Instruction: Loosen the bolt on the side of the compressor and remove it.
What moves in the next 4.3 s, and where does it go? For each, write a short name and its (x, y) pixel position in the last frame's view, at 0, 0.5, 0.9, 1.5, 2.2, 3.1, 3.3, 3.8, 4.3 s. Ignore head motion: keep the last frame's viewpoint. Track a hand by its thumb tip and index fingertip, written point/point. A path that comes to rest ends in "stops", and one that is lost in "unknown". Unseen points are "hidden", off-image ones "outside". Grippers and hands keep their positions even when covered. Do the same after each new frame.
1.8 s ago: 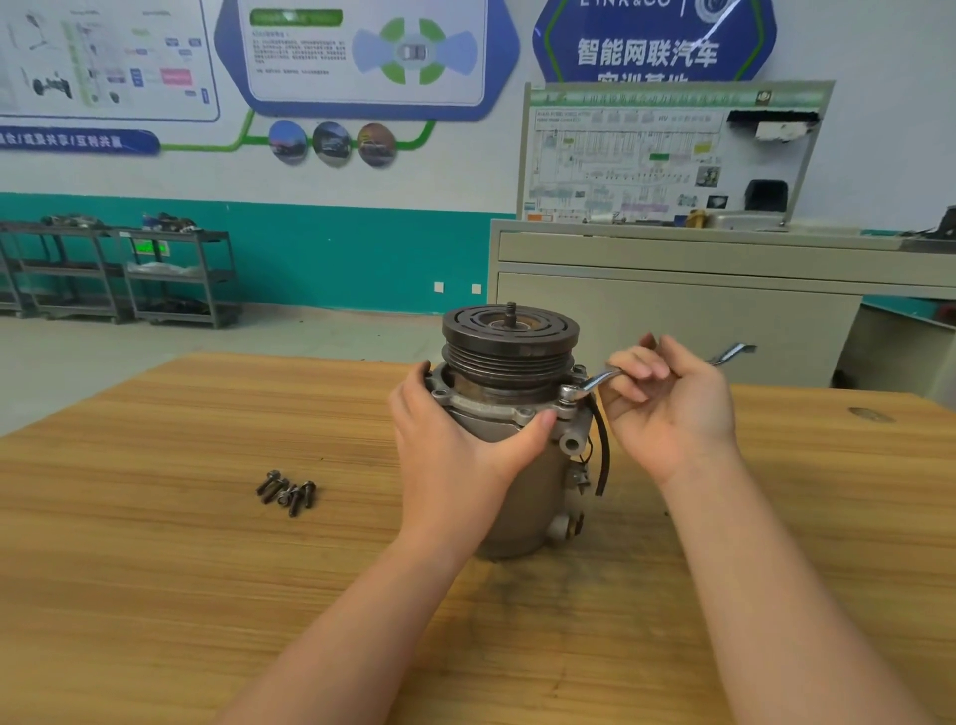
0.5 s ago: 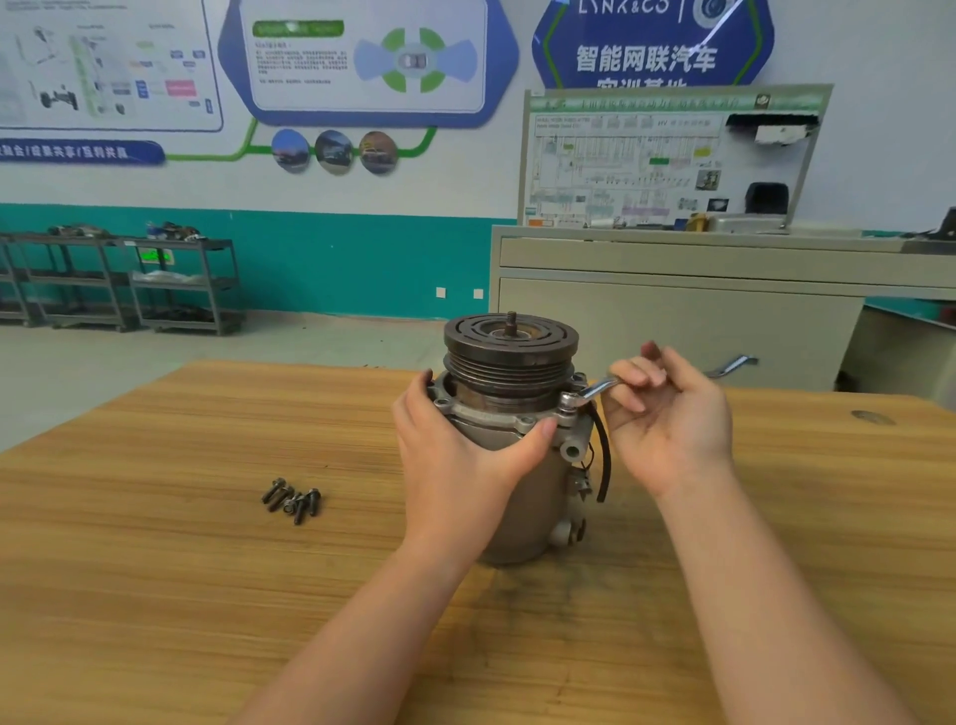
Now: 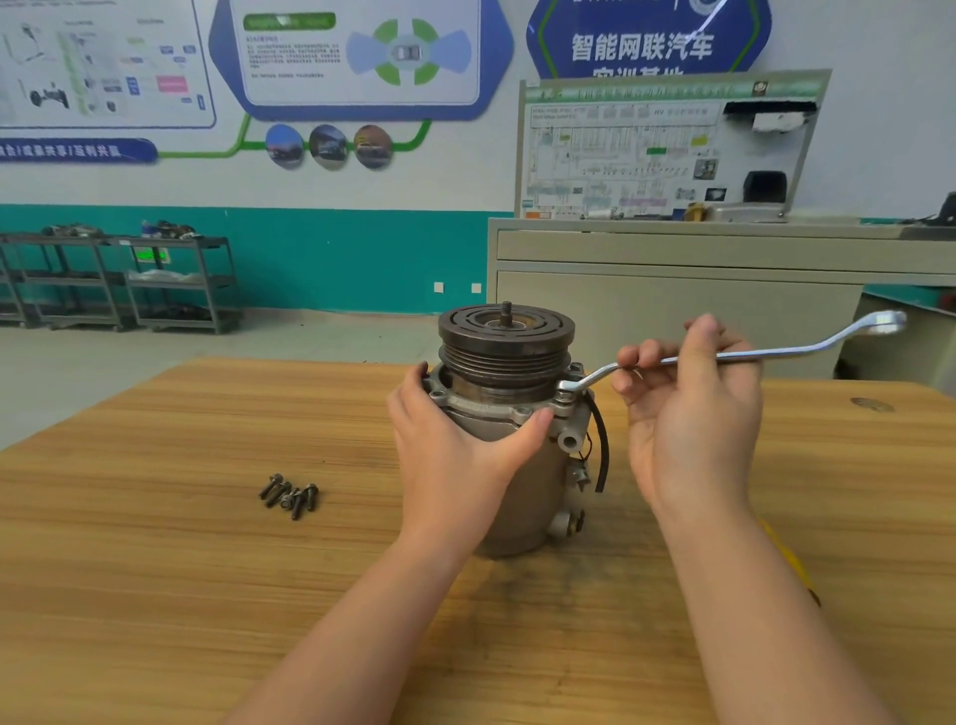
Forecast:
silver offset ring wrench: (724, 356) (738, 429) (647, 378) (730, 371) (734, 378) (733, 322) (691, 347) (727, 430) (686, 370)
right hand: (703, 318)/(688, 326) (686, 354)/(678, 357) (644, 361)/(646, 363) (685, 325)/(681, 325) (696, 336)/(694, 340) (664, 302)/(686, 286) (592, 331)/(576, 335) (687, 350)/(653, 367) (685, 352)/(695, 347)

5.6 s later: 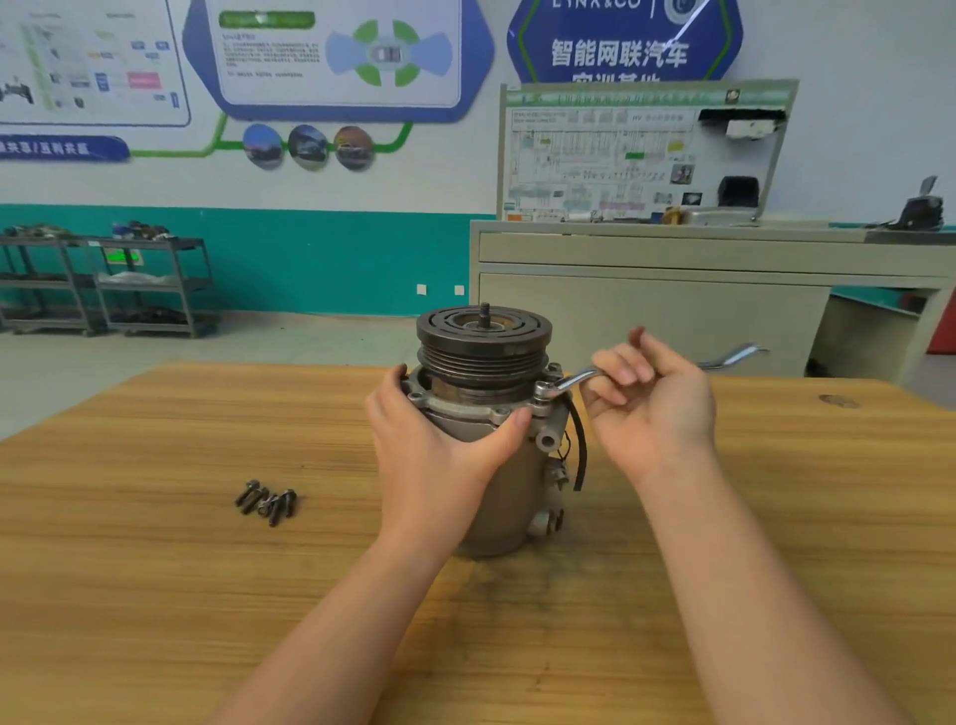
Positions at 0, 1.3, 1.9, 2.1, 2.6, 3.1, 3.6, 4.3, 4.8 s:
silver offset ring wrench: (651, 371) (638, 381) (609, 379) stops
dark hex flange bolt: (542, 395) (520, 402) (528, 400) stops
left hand: (527, 417)/(404, 356) (507, 421)/(434, 345) (513, 420)/(418, 347) stops
right hand: (631, 340)/(639, 343) (626, 352)/(647, 367) (509, 396)/(531, 399) (514, 396)/(528, 396) (517, 398)/(528, 397) (513, 389)/(537, 392) (523, 389)/(529, 396) (513, 394)/(529, 395) (513, 391)/(537, 395)

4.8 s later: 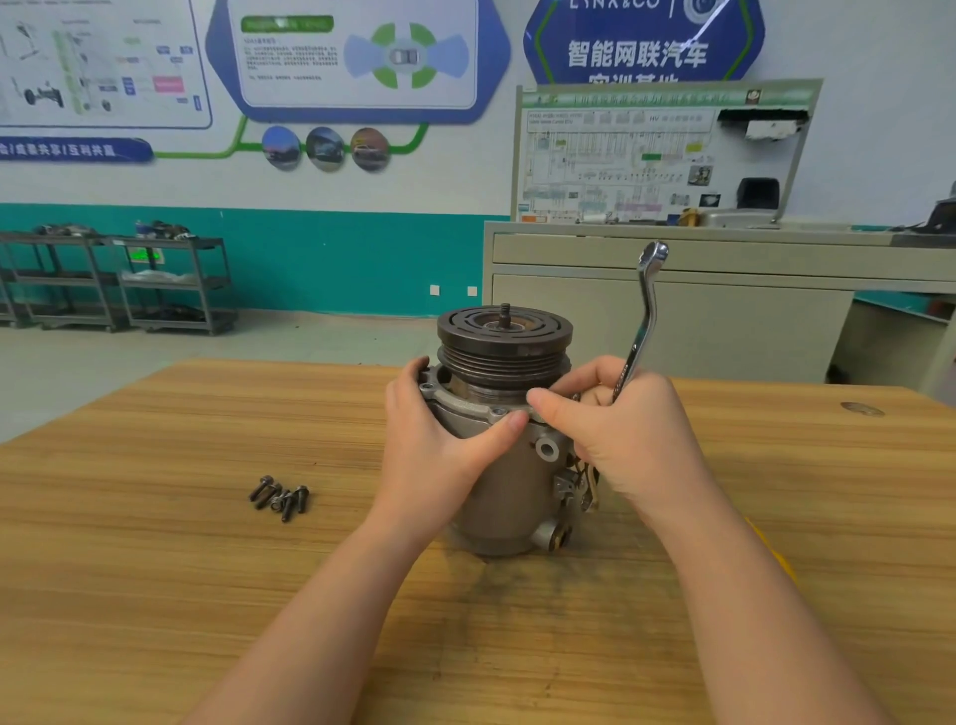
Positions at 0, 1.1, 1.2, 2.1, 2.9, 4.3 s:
left hand: (525, 419)/(428, 345) (524, 419)/(430, 345) (524, 419)/(430, 345) (525, 420)/(431, 345) (529, 416)/(419, 343) (512, 404)/(480, 358)

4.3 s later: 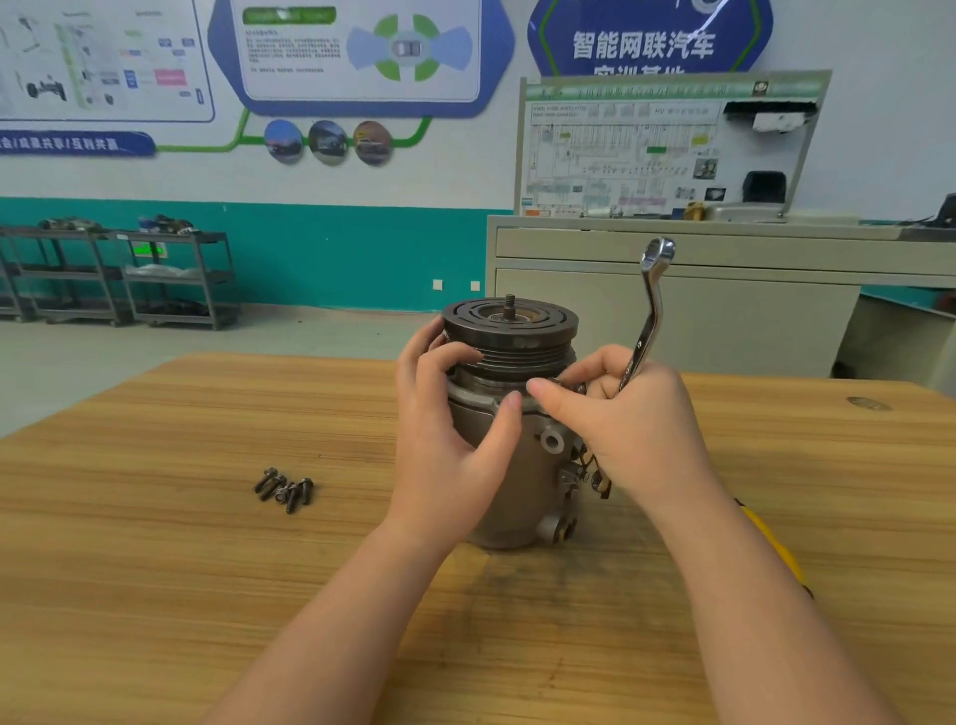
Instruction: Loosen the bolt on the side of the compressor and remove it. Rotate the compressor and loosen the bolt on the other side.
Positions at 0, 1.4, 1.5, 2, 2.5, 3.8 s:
silver offset ring wrench: (630, 371) (636, 369) (670, 359) (727, 362) (742, 362) (760, 351)
dark hex flange bolt: (547, 386) (496, 362) (396, 332) (367, 405) (336, 484) (336, 484)
left hand: (517, 395)/(485, 348) (493, 371)/(496, 373) (402, 340)/(410, 352) (308, 482)/(281, 478) (569, 404)/(450, 336) (534, 422)/(467, 346)
right hand: (527, 380)/(561, 387) (534, 354)/(536, 361) (587, 317)/(578, 343) (708, 348)/(731, 331) (697, 336)/(707, 327) (753, 312)/(748, 318)

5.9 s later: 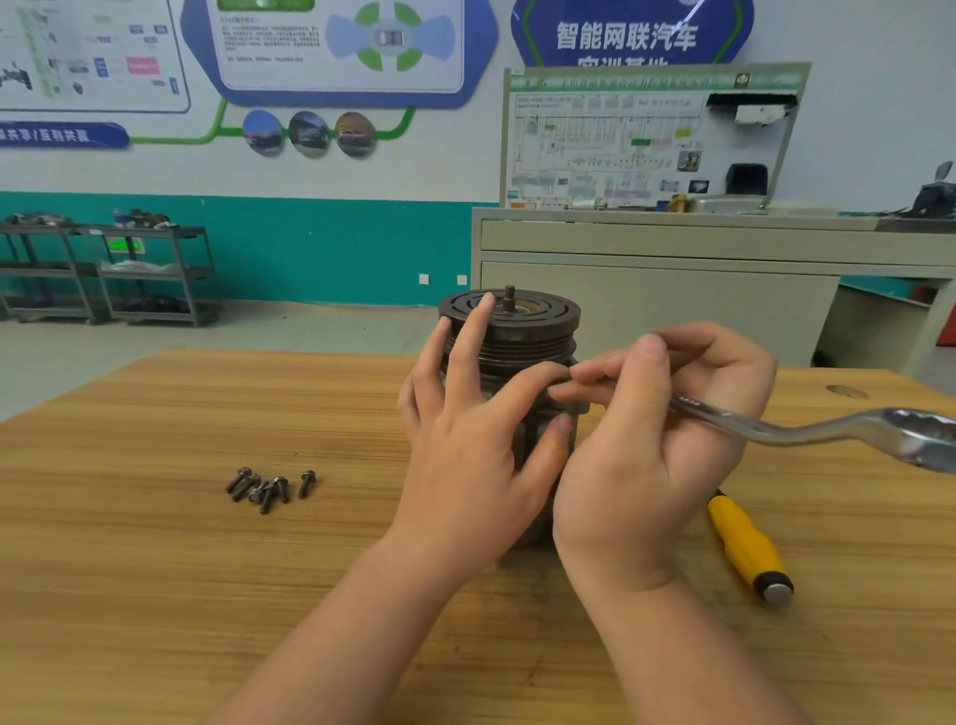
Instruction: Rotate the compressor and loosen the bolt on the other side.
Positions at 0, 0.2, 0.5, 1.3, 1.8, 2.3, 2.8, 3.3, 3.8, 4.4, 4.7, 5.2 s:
silver offset ring wrench: hidden (664, 440) (548, 418) (673, 352) (581, 475) (675, 341) (733, 402) (702, 475) (767, 437) (747, 379) (750, 449) (767, 410)
left hand: (567, 422)/(573, 376) (573, 418)/(574, 364) (533, 400)/(511, 337) (557, 423)/(567, 381) (553, 395)/(563, 365) (555, 421)/(565, 383) (557, 420)/(565, 382) (557, 419)/(564, 377) stops

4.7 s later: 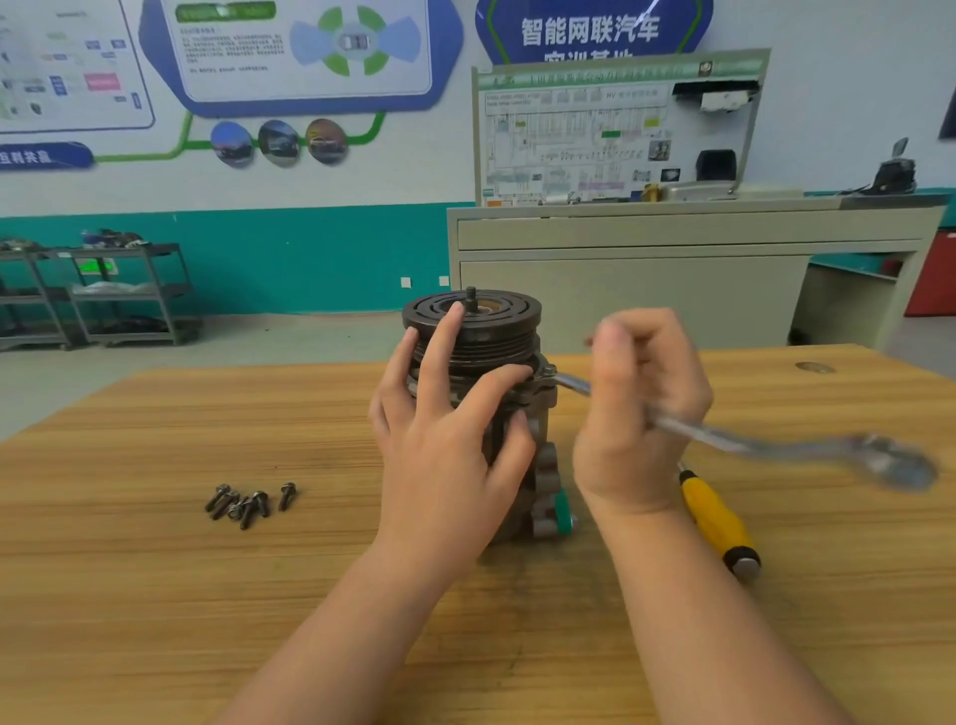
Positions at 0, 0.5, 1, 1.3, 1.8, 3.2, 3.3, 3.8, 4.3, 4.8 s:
silver offset ring wrench: (695, 431) (711, 392) (630, 346) (725, 319) (696, 349) (606, 339) (599, 327) (649, 270) (690, 362) (627, 330)
dark hex flange bolt: (530, 389) (531, 387) (532, 386) (520, 386) (516, 379) (523, 381) (523, 383) (506, 379) (501, 377) (523, 386)
left hand: (519, 414)/(523, 376) (519, 413)/(522, 373) (515, 412)/(516, 370) (482, 389)/(418, 329) (470, 388)/(399, 326) (463, 385)/(412, 334) (463, 386)/(416, 336) stops
right hand: (607, 316)/(586, 351) (655, 304)/(611, 369) (631, 314)/(621, 336) (705, 234)/(674, 320) (632, 278)/(609, 363) (605, 286)/(586, 312) (601, 306)/(594, 310) (608, 271)/(599, 280) (639, 332)/(558, 353) (659, 298)/(619, 318)

